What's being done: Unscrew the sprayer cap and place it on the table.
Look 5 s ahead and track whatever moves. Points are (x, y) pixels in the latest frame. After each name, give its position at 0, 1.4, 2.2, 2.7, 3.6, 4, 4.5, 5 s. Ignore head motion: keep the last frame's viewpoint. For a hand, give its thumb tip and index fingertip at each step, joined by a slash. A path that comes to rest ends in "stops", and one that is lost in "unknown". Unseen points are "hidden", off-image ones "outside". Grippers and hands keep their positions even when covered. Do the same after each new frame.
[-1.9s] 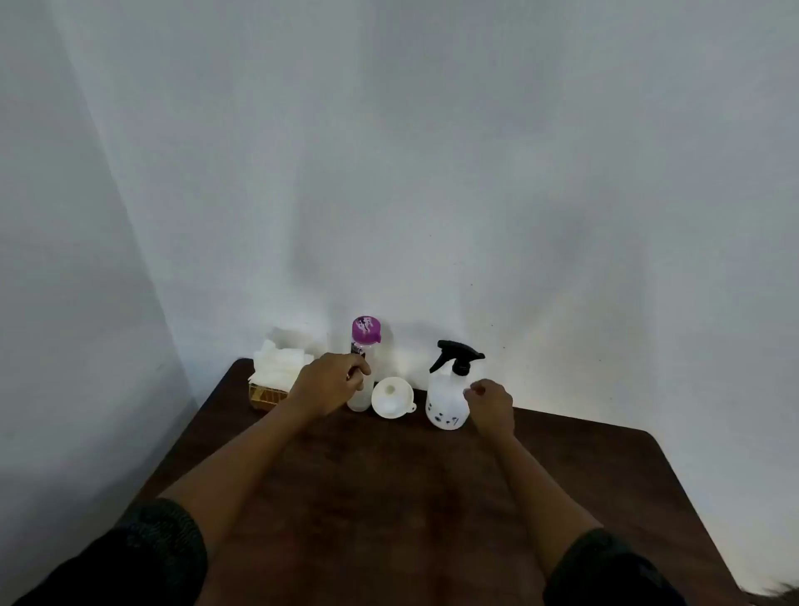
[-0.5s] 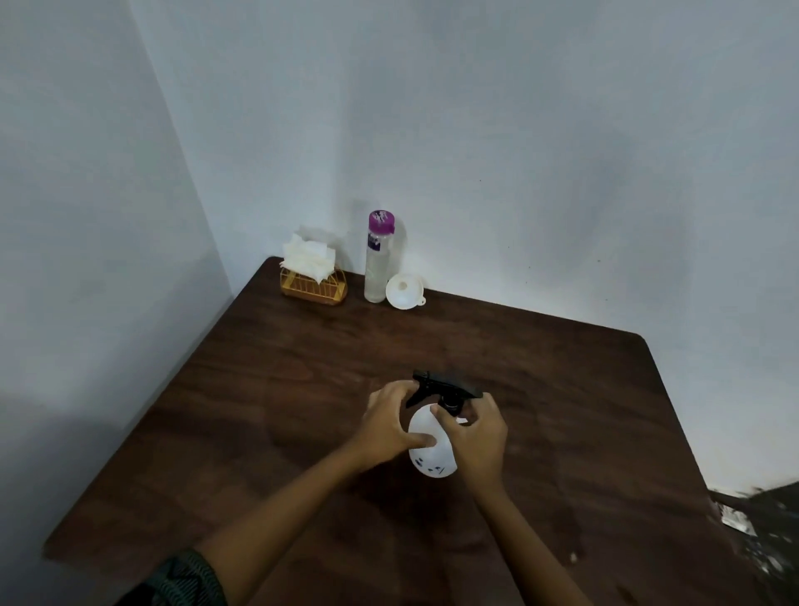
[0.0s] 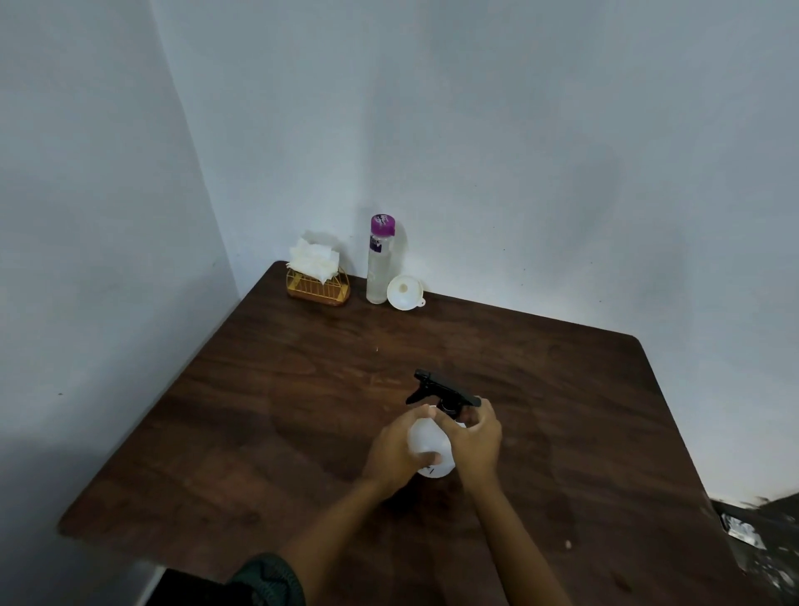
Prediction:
black trigger sprayer cap with tube: (446, 392) (447, 405) (449, 404) (448, 403) (447, 403) (451, 404) (447, 404) (471, 388)
right hand: (432, 408)/(452, 406) (439, 417)/(450, 400) (447, 415)/(450, 390) (444, 416)/(447, 394) (450, 414)/(447, 391) (445, 414)/(448, 393) (433, 413)/(450, 403) (461, 401)/(457, 383)

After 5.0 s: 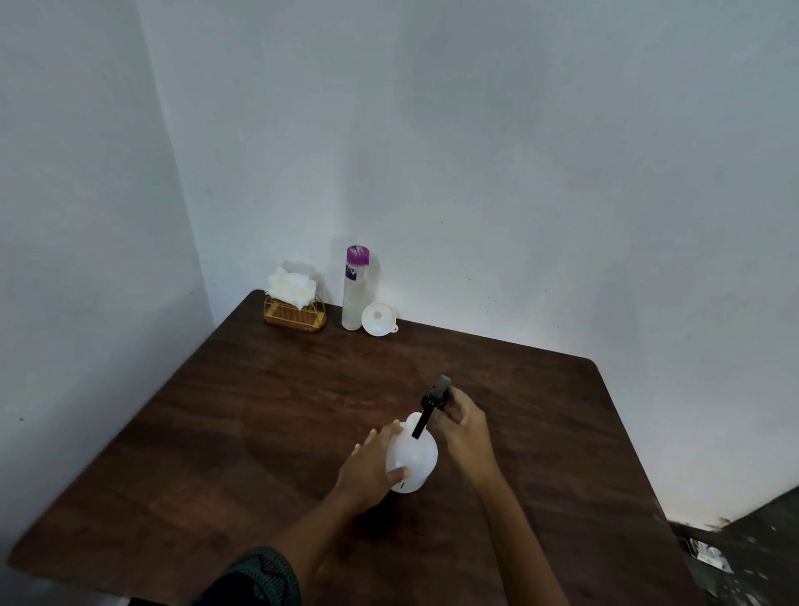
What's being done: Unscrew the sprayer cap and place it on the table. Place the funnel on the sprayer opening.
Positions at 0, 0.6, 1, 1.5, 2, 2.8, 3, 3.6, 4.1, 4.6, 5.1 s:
black trigger sprayer cap with tube: (436, 396) (546, 368) (609, 387) (558, 387) (496, 455) stops
white plastic funnel: (378, 319) (378, 319) (378, 319) (378, 319) (378, 319) (378, 319) (378, 319) (377, 332) (405, 343) (431, 377) (432, 388)
left hand: (408, 465)/(398, 418) (409, 465)/(397, 420) (409, 465)/(398, 420) (409, 463)/(398, 418) (409, 462)/(398, 417) (364, 392)/(369, 379) (345, 358)/(352, 349) (323, 371)/(334, 359) (372, 364)/(363, 325) (427, 399)/(418, 364) (427, 406)/(414, 380)
right hand: (428, 411)/(424, 395) (522, 370)/(526, 361) (577, 383)/(578, 380) (548, 408)/(561, 406) (498, 466)/(513, 473) (411, 345)/(411, 344) (392, 330)/(392, 326) (387, 315)/(380, 310) (410, 329)/(403, 333) (425, 353)/(416, 356) (437, 362)/(426, 364)

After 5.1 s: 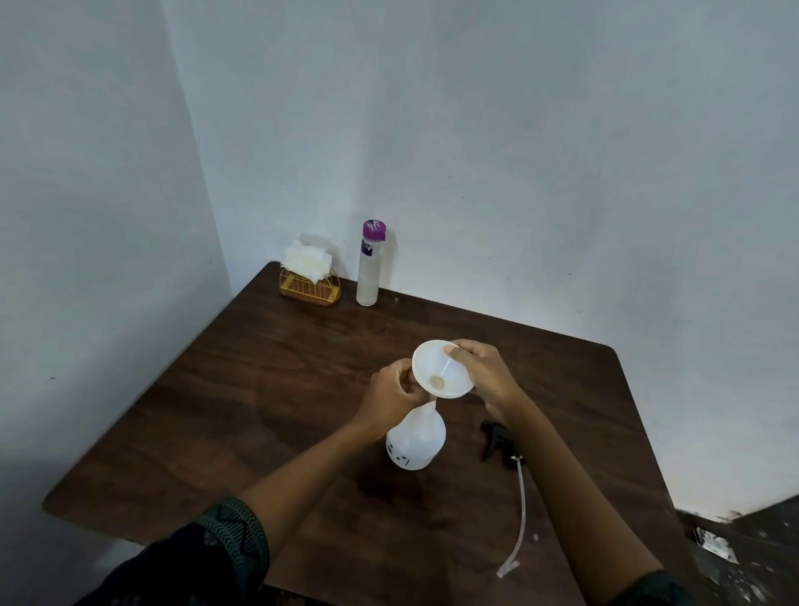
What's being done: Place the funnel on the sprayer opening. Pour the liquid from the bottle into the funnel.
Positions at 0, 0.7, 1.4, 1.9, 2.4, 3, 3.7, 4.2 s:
white plastic funnel: (443, 370) (437, 381) (429, 385) stops
tall clear bottle with purple label: (370, 270) (370, 270) (370, 270) (370, 270) (367, 272) (363, 271) (546, 302) (555, 373)
purple bottle cap: (375, 230) (375, 230) (375, 230) (375, 230) (374, 230) (378, 226) (584, 234) (590, 290)
left hand: (437, 388)/(425, 361) (410, 359)/(420, 358) (391, 360)/(400, 359) (330, 320)/(342, 313) (298, 281)/(309, 274) (323, 255)/(328, 239) (571, 294)/(545, 258) (610, 290)/(604, 237)
right hand: (450, 345)/(438, 347) (442, 355)/(429, 359) (464, 353)/(447, 369) (437, 299)/(431, 296) (357, 244)/(388, 222) (361, 241)/(377, 225) (534, 274)/(555, 245) (558, 337)/(550, 304)

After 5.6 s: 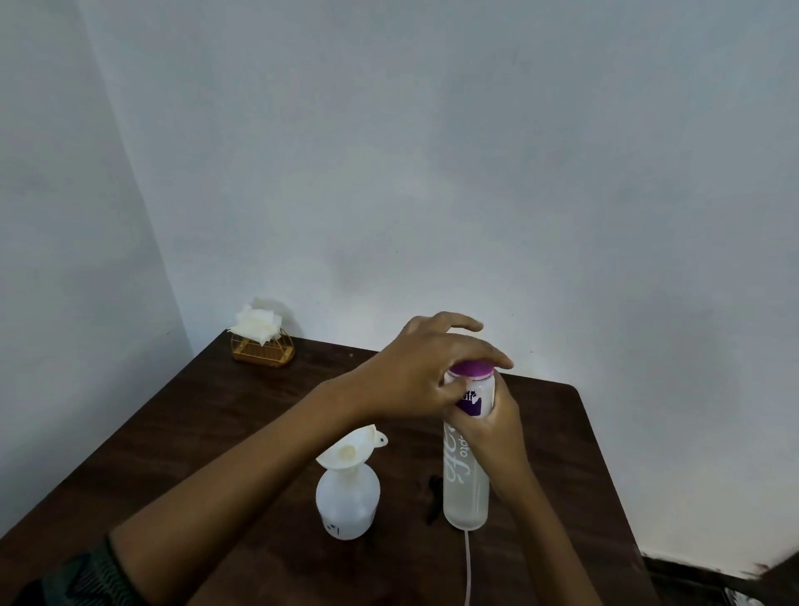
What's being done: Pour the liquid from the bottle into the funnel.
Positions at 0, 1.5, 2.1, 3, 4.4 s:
tall clear bottle with purple label: (467, 450) (469, 439) (460, 439) (379, 465) (382, 458)
purple bottle cap: (472, 367) (465, 348) (440, 344) (263, 446) hidden
left hand: (470, 375)/(509, 355) (466, 384)/(504, 319) (463, 362)/(456, 331) (293, 471)/(281, 425) (342, 461)/(356, 401)
right hand: (432, 401)/(455, 367) (433, 401)/(452, 361) (418, 406)/(441, 369) (386, 453)/(417, 416) (369, 467)/(385, 421)

